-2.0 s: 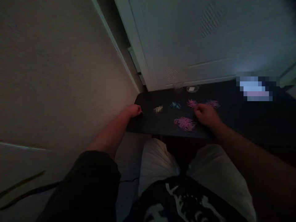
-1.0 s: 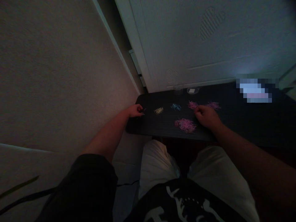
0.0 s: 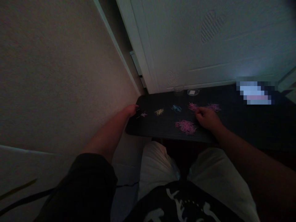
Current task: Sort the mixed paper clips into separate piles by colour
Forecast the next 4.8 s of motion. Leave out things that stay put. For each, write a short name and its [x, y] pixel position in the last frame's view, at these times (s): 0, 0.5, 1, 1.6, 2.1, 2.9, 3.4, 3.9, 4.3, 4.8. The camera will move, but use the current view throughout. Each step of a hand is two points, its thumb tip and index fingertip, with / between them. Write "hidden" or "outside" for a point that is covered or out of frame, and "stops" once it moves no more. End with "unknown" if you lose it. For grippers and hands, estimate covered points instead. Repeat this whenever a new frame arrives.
small bunch of pink paper clips: [143, 115] [143, 115] [143, 115] [143, 115] [144, 114] [145, 116] [143, 115] [184, 124] hidden hidden
left hand: [135, 112]/[140, 108] [137, 115]/[138, 114] [137, 116]/[136, 116] [138, 119]/[137, 119] [142, 114]/[141, 115] [145, 117]/[146, 116] [143, 115]/[144, 115] [183, 124]/[186, 124] [184, 123]/[189, 121] [140, 124]/[140, 115]

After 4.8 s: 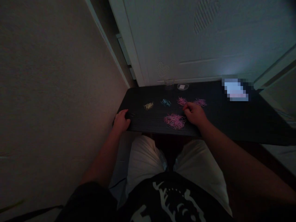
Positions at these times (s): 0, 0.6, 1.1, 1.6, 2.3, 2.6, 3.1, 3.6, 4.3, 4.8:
pale pink paper clip: hidden [136, 114] [129, 114] [122, 111] [134, 117] [145, 117] [171, 118] hidden hidden hidden
yellow paper clip: hidden hidden hidden hidden hidden hidden [129, 117] [133, 116] [139, 114] [171, 105]
left hand: [128, 119]/[128, 110] [134, 116]/[135, 114] [129, 115]/[129, 115] [121, 108]/[122, 110] [133, 117]/[133, 118] [145, 117]/[145, 118] [170, 118]/[170, 118] [130, 119]/[134, 113] [138, 114]/[139, 115] [169, 107]/[170, 107]

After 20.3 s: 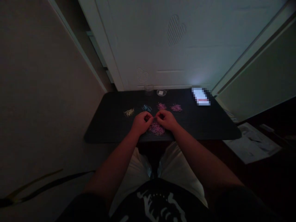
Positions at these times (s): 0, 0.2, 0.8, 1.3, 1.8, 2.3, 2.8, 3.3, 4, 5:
yellow paper clip: [154, 117] [154, 117] [155, 120] [155, 119] [154, 117] [153, 117] [152, 117] [152, 117] [128, 112] hidden
pink paper clip: [155, 117] [156, 116] [156, 119] [158, 115] [161, 111] [155, 115] [162, 108] [161, 108] stops
left hand: [152, 118]/[152, 119] [152, 118]/[152, 118] [154, 121]/[154, 122] [154, 121]/[153, 122] [152, 118]/[151, 119] [152, 119]/[151, 119] [151, 119]/[150, 120] [151, 118]/[150, 119] [126, 114]/[126, 113] [147, 131]/[147, 131]
right hand: [157, 119]/[156, 119] [157, 119]/[156, 118] [157, 121]/[159, 121] [160, 119]/[162, 119] [162, 115]/[161, 115] [156, 116]/[155, 116] [162, 110]/[162, 112] [161, 110]/[162, 113] [159, 113]/[160, 114] [160, 113]/[160, 113]

